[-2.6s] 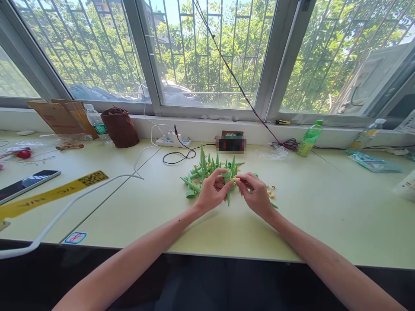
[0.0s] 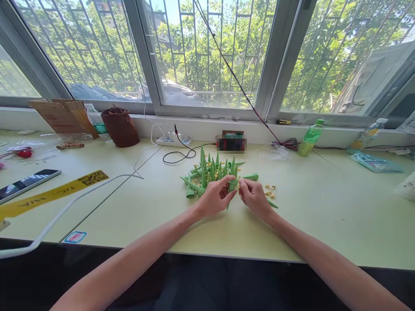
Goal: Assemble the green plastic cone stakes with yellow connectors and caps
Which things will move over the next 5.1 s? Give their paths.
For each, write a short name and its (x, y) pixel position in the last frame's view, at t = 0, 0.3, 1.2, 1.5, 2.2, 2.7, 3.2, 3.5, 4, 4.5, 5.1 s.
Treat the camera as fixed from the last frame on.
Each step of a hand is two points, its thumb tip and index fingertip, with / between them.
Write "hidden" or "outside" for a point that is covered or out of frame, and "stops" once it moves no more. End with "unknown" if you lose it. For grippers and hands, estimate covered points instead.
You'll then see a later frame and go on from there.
left hand: (236, 192)/(238, 182) (233, 186)/(232, 175) (232, 189)/(234, 179) (233, 187)/(232, 176) (236, 191)/(235, 177) (237, 193)/(238, 181) (235, 187)/(234, 174) (236, 190)/(235, 177) (236, 188)/(236, 178) (236, 191)/(236, 180) (234, 184)/(235, 174)
right hand: (239, 179)/(242, 194) (236, 182)/(235, 180) (235, 183)/(238, 195) (234, 181)/(236, 191) (239, 182)/(242, 193) (239, 179)/(243, 197) (238, 185)/(235, 185) (238, 186)/(238, 194) (238, 189)/(237, 195) (235, 188)/(238, 198) (238, 180)/(239, 193)

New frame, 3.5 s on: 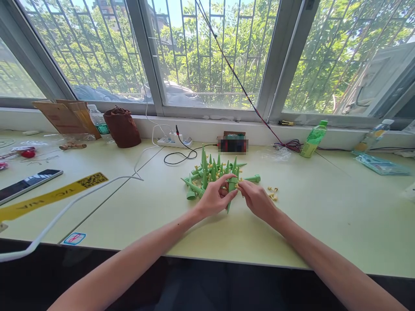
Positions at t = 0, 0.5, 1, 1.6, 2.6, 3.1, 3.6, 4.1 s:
left hand: (238, 192)/(237, 178) (238, 189)/(237, 179) (238, 193)/(238, 181) (236, 185)/(237, 175) (239, 195)/(238, 185) (231, 181)/(232, 184) (235, 181)/(239, 202) (242, 195)/(241, 200)
right hand: (240, 188)/(240, 196) (240, 191)/(239, 197) (237, 189)/(240, 200) (239, 182)/(241, 194) (241, 182)/(248, 199) (247, 180)/(247, 195) (245, 183)/(248, 197) (245, 183)/(251, 197)

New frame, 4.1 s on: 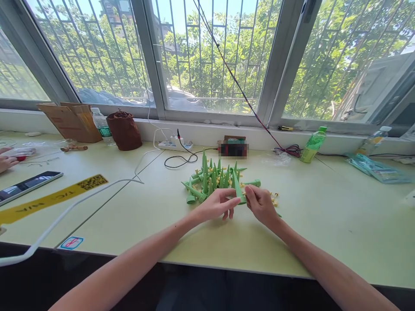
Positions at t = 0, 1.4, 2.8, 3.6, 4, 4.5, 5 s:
left hand: (242, 199)/(241, 205) (244, 201)/(239, 203) (242, 199)/(237, 196) (240, 188)/(240, 210) (244, 201)/(242, 202) (241, 197)/(238, 187) (241, 192)/(239, 201)

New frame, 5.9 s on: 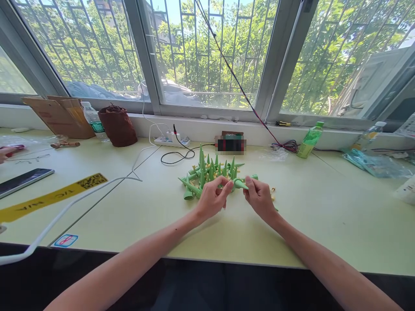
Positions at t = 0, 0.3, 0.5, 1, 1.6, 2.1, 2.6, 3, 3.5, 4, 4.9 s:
green plastic cone stake: (241, 184) (237, 190) (236, 189) (241, 181) (237, 186) (236, 187) (235, 184) (234, 185) (234, 188) (234, 187) (235, 191)
yellow plastic connector: (240, 186) (241, 184) (241, 185) (242, 187) (243, 190) (241, 189) (239, 188) (238, 188) (235, 196) (236, 200) (240, 197)
left hand: (234, 184)/(231, 190) (240, 190)/(234, 198) (241, 198)/(234, 188) (235, 184)/(233, 197) (239, 191)/(239, 194) (237, 193)/(243, 187) (236, 189)/(235, 194) (236, 190)/(236, 195) (237, 194)/(233, 201) (236, 196)/(230, 205) (239, 197)/(233, 199)
right hand: (246, 179)/(247, 195) (243, 182)/(246, 196) (243, 181)/(248, 199) (248, 177)/(248, 195) (243, 182)/(248, 199) (243, 180)/(247, 199) (239, 185)/(245, 199) (239, 188)/(245, 201) (236, 197)/(250, 206) (233, 201)/(244, 210) (242, 182)/(253, 194)

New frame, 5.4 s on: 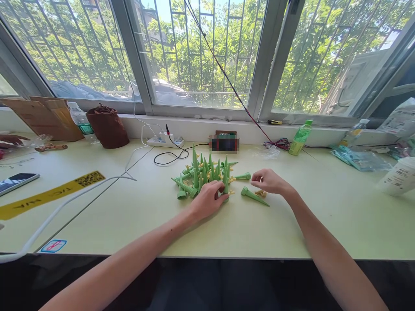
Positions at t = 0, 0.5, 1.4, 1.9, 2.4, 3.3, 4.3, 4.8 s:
yellow plastic connector: (231, 192) (231, 192) (228, 189) (227, 186) stops
small yellow cap: (262, 181) (261, 182) (232, 180) (232, 180) (230, 183) stops
left hand: (227, 195)/(222, 196) (229, 195)/(224, 192) (229, 190)/(226, 191) (229, 187)/(226, 188) (227, 187)/(219, 193) stops
right hand: (252, 182)/(253, 186) (260, 183)/(259, 184) (236, 178)/(231, 179) (235, 179)/(234, 179) (231, 184)/(230, 184) (232, 182)/(234, 191) (233, 181)/(235, 189) (234, 181)/(237, 194)

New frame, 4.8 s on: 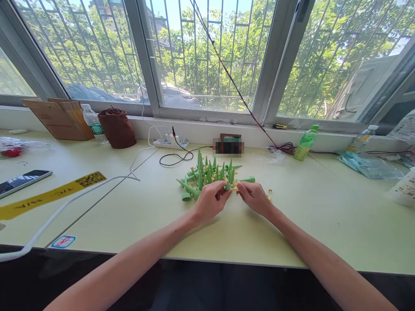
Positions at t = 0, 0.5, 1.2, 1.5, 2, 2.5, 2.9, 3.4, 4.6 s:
left hand: (232, 191)/(224, 197) (232, 191)/(223, 197) (232, 193)/(224, 198) (230, 189)/(225, 194) (233, 192)/(226, 197) (231, 188)/(230, 185) (230, 187)/(232, 185) (232, 191)/(234, 187) (232, 189)/(232, 188)
right hand: (239, 184)/(242, 197) (237, 185)/(240, 198) (237, 187)/(243, 199) (235, 190)/(236, 190) (237, 187)/(245, 200) (235, 190)/(237, 192) (237, 187)/(237, 186) (236, 188)/(238, 192) (234, 189)/(236, 191)

